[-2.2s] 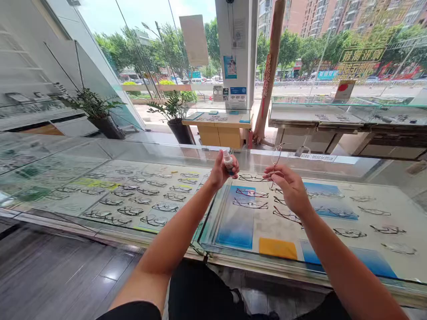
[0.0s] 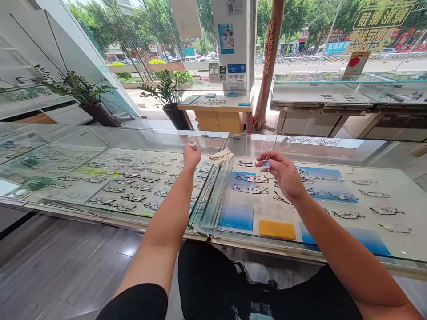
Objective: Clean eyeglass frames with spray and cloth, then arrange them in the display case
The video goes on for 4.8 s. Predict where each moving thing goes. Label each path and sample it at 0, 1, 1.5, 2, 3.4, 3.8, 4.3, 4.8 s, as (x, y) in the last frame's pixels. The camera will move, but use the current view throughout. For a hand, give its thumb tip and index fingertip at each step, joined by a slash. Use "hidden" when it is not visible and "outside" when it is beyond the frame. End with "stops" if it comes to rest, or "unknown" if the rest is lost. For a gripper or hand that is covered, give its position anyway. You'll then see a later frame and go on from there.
beige cleaning cloth: (222, 157) (226, 156) (218, 157) (227, 147) (259, 169) (259, 173) (268, 148) (278, 120)
thin metal-framed eyeglasses: (270, 156) (268, 155) (270, 156) (272, 156) (264, 152) (263, 151) (270, 120) (286, 81)
left hand: (200, 149)/(197, 145) (224, 157)/(225, 156) (209, 142)/(212, 146) (221, 134)/(218, 139) (260, 156)/(251, 160) (262, 162)/(262, 170) (277, 140)/(274, 149) (279, 99)/(274, 117)
right hand: (267, 160)/(261, 156) (266, 161)/(259, 158) (268, 160)/(261, 157) (270, 158)/(263, 154) (262, 160)/(256, 154) (262, 162)/(254, 153) (270, 131)/(258, 124) (281, 90)/(255, 92)

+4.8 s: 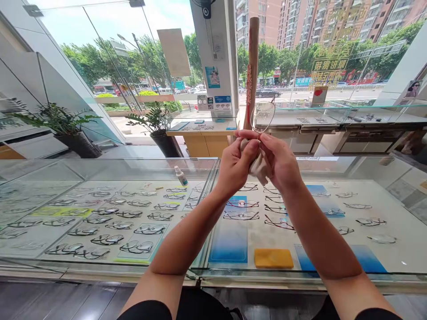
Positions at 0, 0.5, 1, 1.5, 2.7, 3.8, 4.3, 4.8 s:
beige cleaning cloth: (257, 163) (259, 161) (254, 169) (256, 167) (244, 148) (243, 155) (236, 146) (237, 146)
thin metal-framed eyeglasses: (262, 127) (257, 128) (256, 131) (257, 129) (256, 135) (251, 141) (252, 140) (249, 154)
left hand: (258, 139)/(258, 151) (263, 160)/(257, 164) (253, 145)/(249, 160) (261, 155)/(255, 159) (240, 137)/(241, 149) (246, 148)/(248, 155) (229, 130)/(235, 143) (244, 144)/(243, 145)
right hand: (259, 134)/(239, 135) (258, 135)/(246, 139) (253, 137)/(242, 143) (256, 134)/(246, 142) (255, 136)/(247, 145) (247, 143)/(244, 157) (253, 140)/(247, 153) (242, 149)/(243, 164)

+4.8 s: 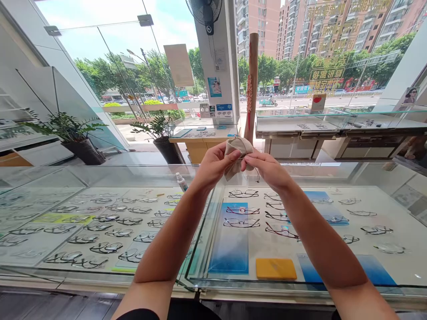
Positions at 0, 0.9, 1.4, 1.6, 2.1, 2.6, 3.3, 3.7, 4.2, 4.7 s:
left hand: (243, 151)/(242, 153) (234, 142)/(234, 151) (233, 141)/(236, 149) (235, 142)/(239, 149) (244, 156)/(242, 149) (240, 147)/(238, 153) (237, 154)/(240, 154) (246, 156)/(240, 153) (227, 139)/(232, 152) (224, 137)/(233, 147)
right hand: (242, 156)/(242, 171) (238, 160)/(233, 172) (242, 160)/(241, 161) (243, 159)/(241, 161) (244, 158)/(246, 165) (238, 163)/(242, 171) (245, 162)/(245, 169) (240, 165)/(240, 171) (240, 161)/(241, 168) (249, 151)/(247, 155)

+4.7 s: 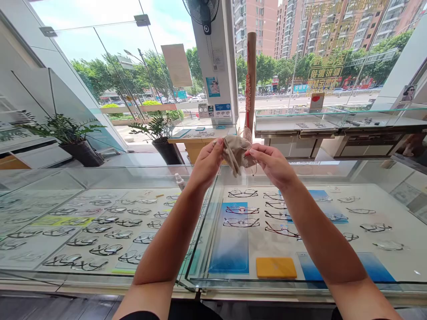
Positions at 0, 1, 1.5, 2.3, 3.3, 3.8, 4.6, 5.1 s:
beige cleaning cloth: (236, 153) (240, 155) (214, 155) (222, 162) (212, 158) stops
thin metal-framed eyeglasses: (248, 154) (255, 140) (248, 145) (244, 157) (245, 146) (245, 142) (245, 138) (246, 136)
left hand: (222, 138)/(231, 147) (229, 142)/(231, 151) (235, 151)/(224, 154) (249, 171)/(241, 150) (234, 150)/(222, 134) (232, 145)/(219, 137) (232, 143)/(219, 135) (230, 142)/(217, 134)
right hand: (247, 151)/(246, 155) (258, 142)/(255, 147) (256, 149)/(255, 157) (260, 152)/(258, 161) (257, 148)/(263, 132) (259, 146)/(266, 127) (260, 141)/(274, 127) (261, 141)/(274, 129)

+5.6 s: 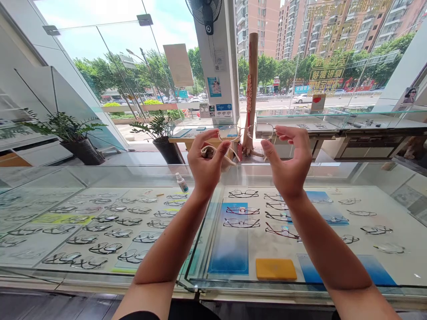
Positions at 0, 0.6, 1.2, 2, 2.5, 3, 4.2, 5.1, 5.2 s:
left hand: (231, 140)/(220, 133) (230, 141)/(220, 132) (232, 141)/(221, 132) (231, 143)/(218, 132) (233, 142)/(221, 133) (231, 142)/(218, 132) (232, 145)/(213, 128) (235, 149)/(212, 130) (236, 148)/(213, 130)
right hand: (264, 141)/(274, 130) (266, 141)/(272, 131) (265, 140)/(272, 133) (266, 143)/(272, 133) (266, 143)/(272, 131) (266, 142)/(272, 132) (273, 141)/(272, 133) (276, 138)/(274, 135) (276, 138)/(274, 136)

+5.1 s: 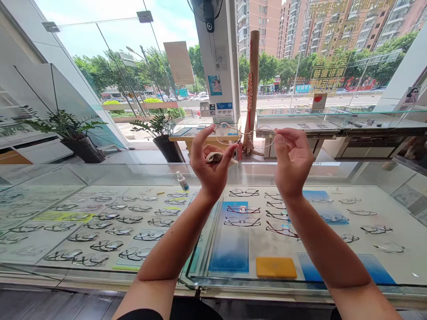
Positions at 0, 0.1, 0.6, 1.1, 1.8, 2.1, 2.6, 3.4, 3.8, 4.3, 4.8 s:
beige cleaning cloth: (215, 157) (215, 157) (217, 157) (216, 158) (218, 159) (219, 158) (217, 158) (227, 164) (231, 162) (231, 169) (244, 188)
thin metal-framed eyeglasses: (245, 137) (246, 137) (248, 137) (246, 138) (249, 138) (248, 138) (247, 142) (253, 156) (254, 148) (247, 149) (267, 158)
left hand: (237, 148)/(214, 128) (238, 147)/(215, 128) (240, 144)/(221, 131) (239, 147)/(218, 132) (239, 148)/(221, 132) (241, 149)/(224, 130) (238, 145)/(219, 130) (252, 165)/(245, 140) (252, 154)/(243, 155) (250, 156)/(243, 158) (244, 190)/(243, 192)
right hand: (278, 137)/(276, 134) (279, 137)/(276, 134) (278, 136)/(278, 135) (278, 137)/(279, 136) (278, 140)/(280, 136) (277, 139)/(280, 135) (272, 140)/(272, 137) (257, 160)/(259, 164) (255, 153)/(255, 157) (248, 159)/(246, 160) (261, 149)/(270, 162)

